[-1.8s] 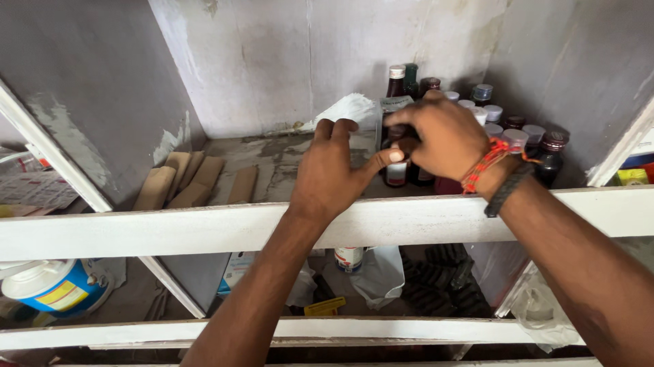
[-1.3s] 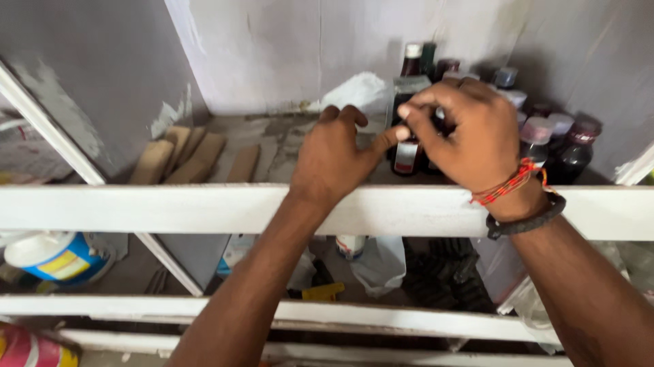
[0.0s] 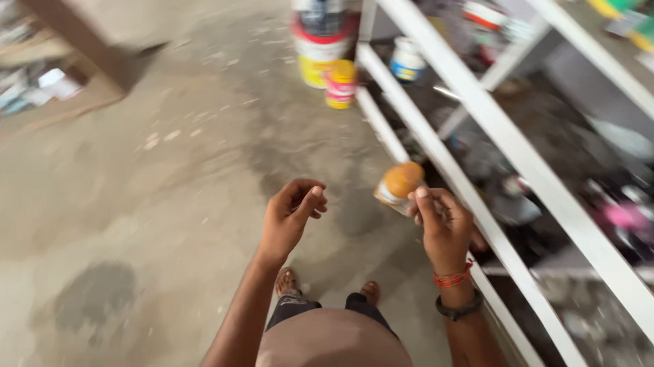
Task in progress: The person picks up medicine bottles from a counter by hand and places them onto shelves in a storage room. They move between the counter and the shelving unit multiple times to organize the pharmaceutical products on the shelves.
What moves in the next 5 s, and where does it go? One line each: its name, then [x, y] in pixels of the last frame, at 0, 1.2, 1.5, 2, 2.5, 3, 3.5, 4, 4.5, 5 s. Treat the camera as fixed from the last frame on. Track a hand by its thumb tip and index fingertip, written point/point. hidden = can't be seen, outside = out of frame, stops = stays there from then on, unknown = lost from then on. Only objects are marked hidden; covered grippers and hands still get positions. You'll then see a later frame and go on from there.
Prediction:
left hand: [317, 193]/[322, 191] outside outside outside outside outside outside outside outside outside
right hand: [423, 192]/[414, 198] outside outside outside outside outside outside outside outside outside

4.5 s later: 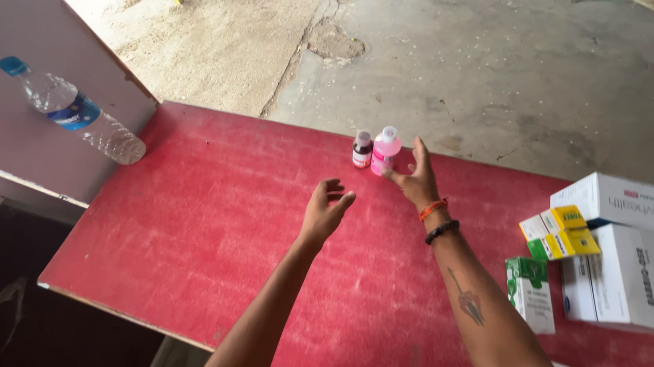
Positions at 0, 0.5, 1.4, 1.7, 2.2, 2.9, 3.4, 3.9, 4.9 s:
brown syrup bottle with pale cap and white label: [362, 152] [371, 151] [287, 219] [334, 304] outside outside hidden hidden hidden
pink medicine bottle with white cap: [384, 153] [377, 163] [327, 245] [349, 340] outside outside hidden hidden hidden
left hand: [351, 193]/[340, 181] [366, 168]/[375, 141] [316, 238]/[332, 227] [357, 305]/[368, 304] outside outside unknown
right hand: [384, 170]/[418, 139] [370, 194]/[389, 168] [354, 267]/[355, 262] [362, 345]/[367, 335] outside outside unknown

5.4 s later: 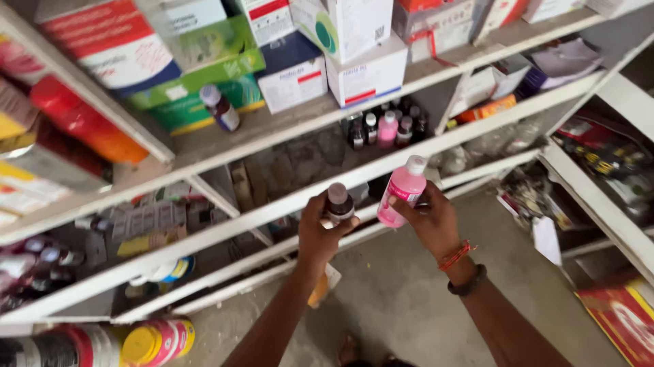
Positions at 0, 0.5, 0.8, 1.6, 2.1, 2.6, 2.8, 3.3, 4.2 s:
brown syrup bottle with pale cap and white label: [338, 208] [357, 136] [354, 141] [407, 155] hidden hidden hidden hidden hidden
pink medicine bottle with white cap: [402, 194] [376, 135] [368, 138] [368, 138] hidden hidden hidden hidden hidden
left hand: [357, 220]/[334, 192] [365, 146]/[353, 134] [358, 154]/[348, 142] [485, 288]/[487, 285] outside outside outside unknown
right hand: [395, 201]/[405, 183] [369, 141]/[380, 121] [370, 147]/[387, 123] [618, 353]/[604, 345] outside unknown

